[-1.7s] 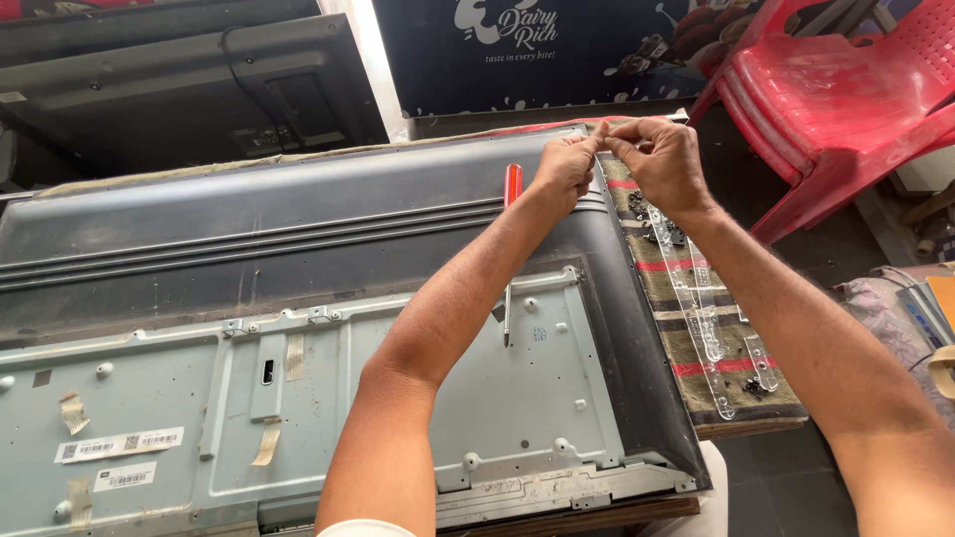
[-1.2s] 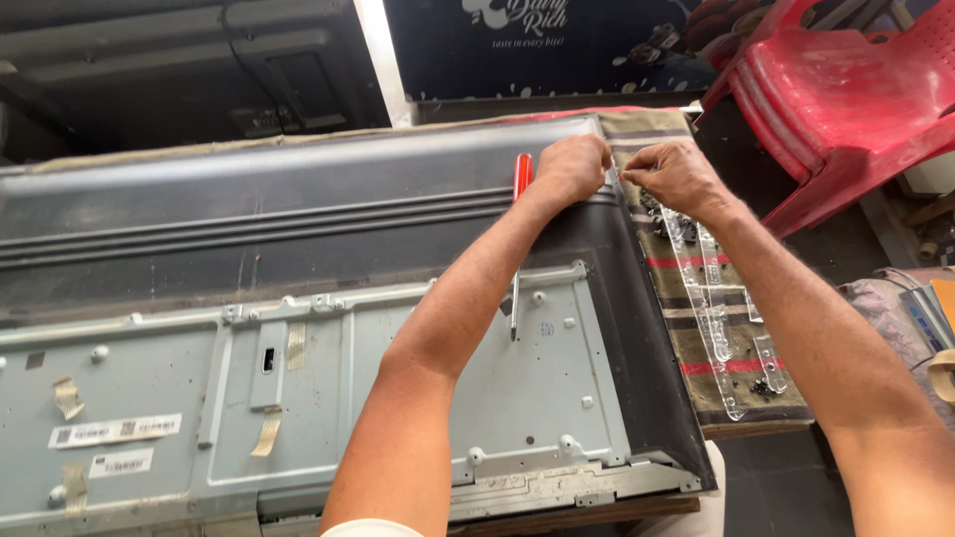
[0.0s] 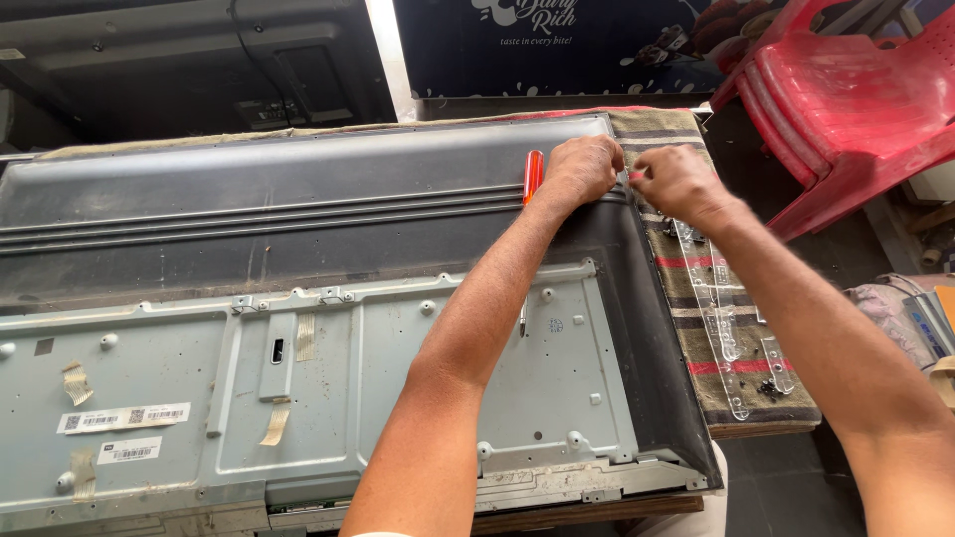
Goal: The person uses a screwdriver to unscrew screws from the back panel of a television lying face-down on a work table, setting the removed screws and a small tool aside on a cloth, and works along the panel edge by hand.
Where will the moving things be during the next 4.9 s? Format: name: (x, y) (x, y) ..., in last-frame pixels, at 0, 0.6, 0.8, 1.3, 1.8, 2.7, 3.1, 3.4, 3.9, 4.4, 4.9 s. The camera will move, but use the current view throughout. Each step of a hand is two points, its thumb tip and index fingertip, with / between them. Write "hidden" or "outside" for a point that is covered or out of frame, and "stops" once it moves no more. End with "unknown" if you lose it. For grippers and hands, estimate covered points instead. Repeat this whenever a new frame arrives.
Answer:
small red-handled screwdriver: hidden hidden (683, 209) (651, 173) (656, 173) (653, 175) (646, 166) stops
right hand: (638, 174)/(634, 169) (671, 168)/(666, 155) (673, 203)/(688, 192) (656, 172)/(655, 167) (660, 171)/(659, 166) (654, 171)/(656, 167) (647, 160)/(650, 159) (638, 147)/(653, 153) (638, 153)/(670, 152) (639, 155)/(668, 160) (640, 158)/(661, 156)

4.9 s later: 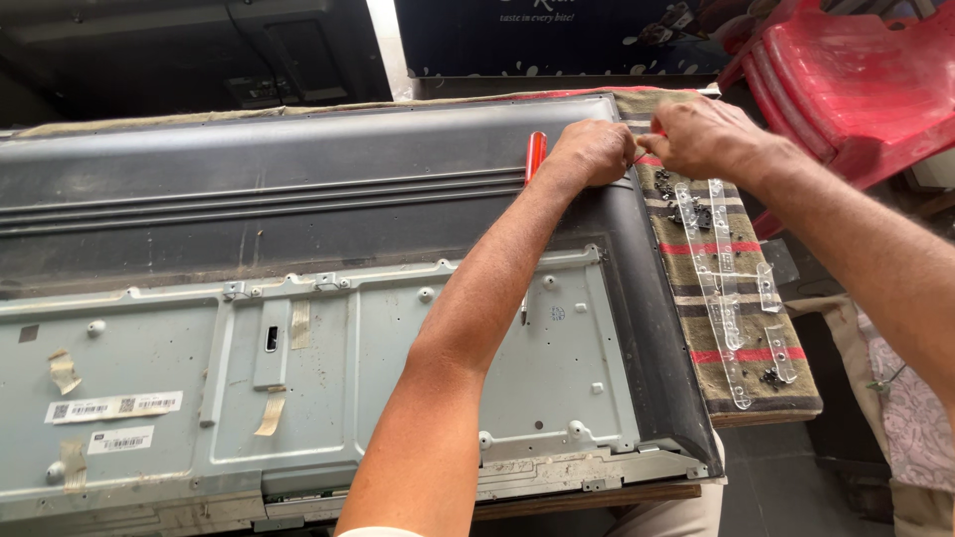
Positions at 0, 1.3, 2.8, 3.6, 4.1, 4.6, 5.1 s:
small red-handled screwdriver: (654, 146) (647, 150) (639, 125) (648, 138) (682, 183) (681, 204) (679, 223)
left hand: (616, 163)/(629, 167) (576, 110)/(593, 94) (588, 127)/(602, 113) (597, 126)/(604, 114) (616, 170)/(624, 154) (641, 190)/(641, 196) (644, 199)/(643, 206)
right hand: (644, 141)/(665, 139) (641, 144)/(651, 130) (623, 138)/(642, 129) (607, 142)/(606, 135) (638, 181)/(636, 177) (659, 235)/(658, 222) (653, 237)/(653, 228)

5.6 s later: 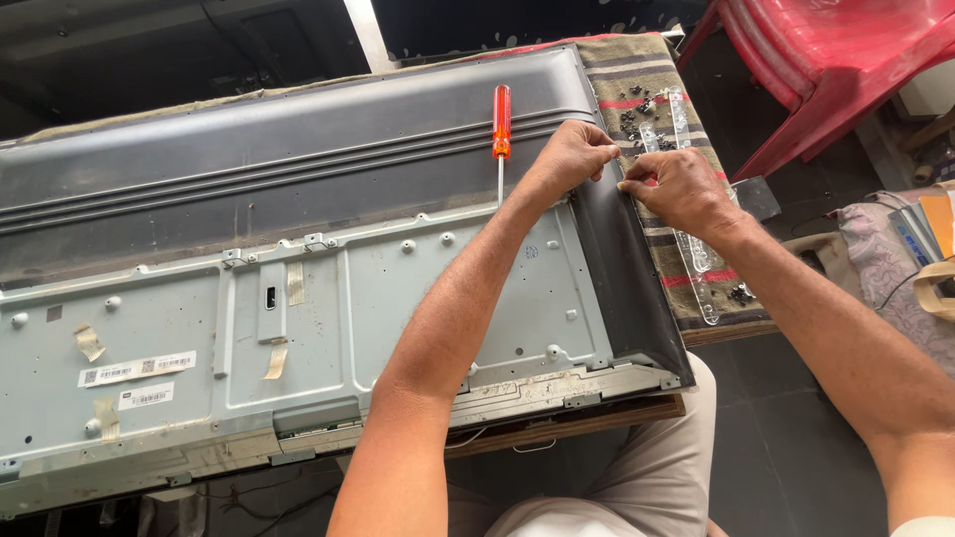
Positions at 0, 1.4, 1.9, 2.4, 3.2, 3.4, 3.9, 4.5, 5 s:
small red-handled screwdriver: (651, 180) (691, 142) (665, 157) (663, 157) (636, 174) stops
left hand: (619, 149)/(618, 158) (613, 181)/(625, 181) (609, 184)/(630, 185) (609, 185)/(629, 186) (627, 177)/(616, 183) (628, 175)/(618, 184) (614, 168)/(622, 168) (580, 148)/(600, 121) (575, 144)/(591, 121)
right hand: (622, 187)/(628, 180) (678, 122)/(676, 115) (650, 156)/(649, 143) (647, 157)/(645, 145) (632, 160)/(632, 154) (624, 158)/(632, 156) (630, 172)/(649, 161) (621, 169)/(645, 160) (621, 170)/(637, 147)

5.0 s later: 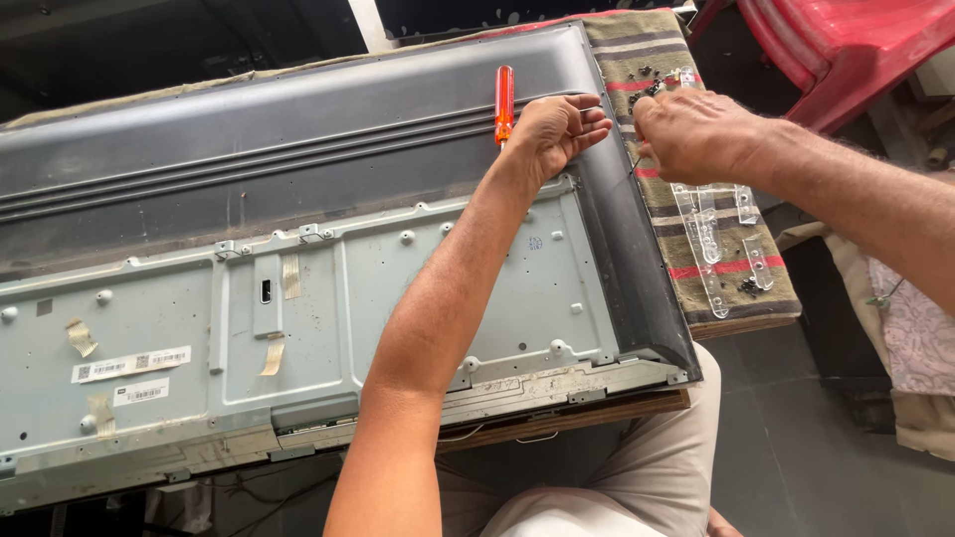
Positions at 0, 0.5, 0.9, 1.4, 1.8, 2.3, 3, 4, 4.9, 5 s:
small red-handled screwdriver: (637, 161) (636, 163) (640, 163) (638, 165) (641, 163) (640, 164) (650, 149) (677, 123) (670, 130) (674, 130)
left hand: (580, 127)/(596, 102) (593, 108)/(603, 110) (597, 106)/(607, 114) (599, 105)/(602, 121) (609, 107)/(607, 120) (605, 112)/(609, 120) (604, 97)/(602, 124) (612, 77)/(618, 120) (629, 87)/(621, 132) (638, 91)/(630, 135)
right hand: (628, 154)/(645, 130) (629, 150)/(655, 134) (637, 153)/(659, 135) (640, 155)/(669, 146) (637, 154)/(662, 142) (640, 155)/(668, 147) (638, 150)/(652, 132) (650, 108)/(638, 102) (633, 128)/(635, 117) (640, 126)/(644, 120)

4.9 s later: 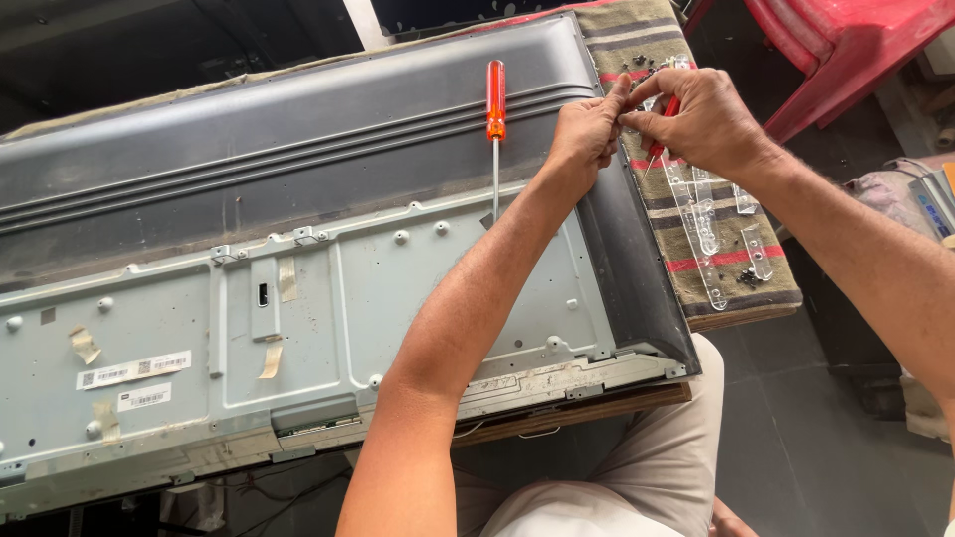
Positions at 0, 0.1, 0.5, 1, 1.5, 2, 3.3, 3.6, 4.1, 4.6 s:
small red-handled screwdriver: (666, 119) (671, 120) (675, 144) (674, 155) (673, 167) (706, 172) hidden hidden hidden hidden
left hand: (624, 77)/(618, 123) (634, 80)/(627, 125) (603, 86)/(629, 105) (587, 90)/(615, 100) (621, 105)/(645, 114) (656, 152)/(660, 169) (660, 268)/(662, 202) (657, 318)/(663, 216) (660, 321)/(665, 216) (657, 318)/(661, 223)
right hand: (628, 118)/(630, 107) (635, 117)/(639, 110) (666, 152)/(665, 145) (626, 140)/(617, 126) (634, 163)/(641, 162) (671, 166)/(674, 162) (670, 255)/(667, 246) (668, 264)/(666, 255) (662, 261)/(674, 260) (658, 263)/(676, 265)

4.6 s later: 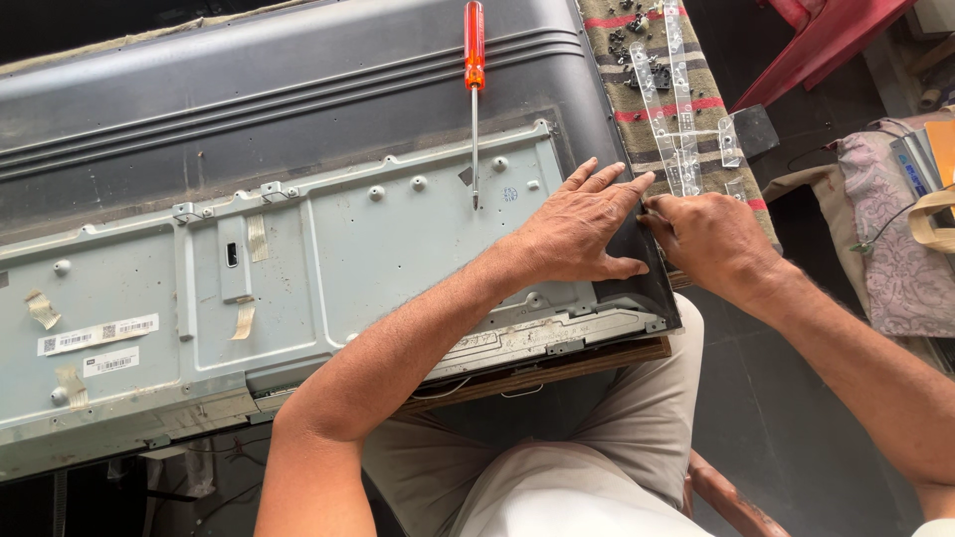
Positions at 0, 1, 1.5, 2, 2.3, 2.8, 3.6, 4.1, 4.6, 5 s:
small red-handled screwdriver: hidden (690, 186) (689, 184) (674, 186) (668, 178) (659, 191) (655, 187) hidden hidden hidden
left hand: (640, 274)/(647, 177) (638, 274)/(635, 201) (638, 274)/(637, 202) (640, 270)/(637, 197) (640, 263)/(638, 192) (639, 259)/(641, 187) (641, 255)/(643, 184) (647, 256)/(648, 185) stops
right hand: (643, 219)/(660, 221) (672, 198)/(676, 166) (668, 199)/(671, 169) (657, 194)/(665, 178) (647, 184)/(678, 180) (654, 189)/(685, 180) (648, 188)/(673, 168) (659, 186)/(693, 177) (678, 193)/(704, 185) (682, 190)/(706, 182)

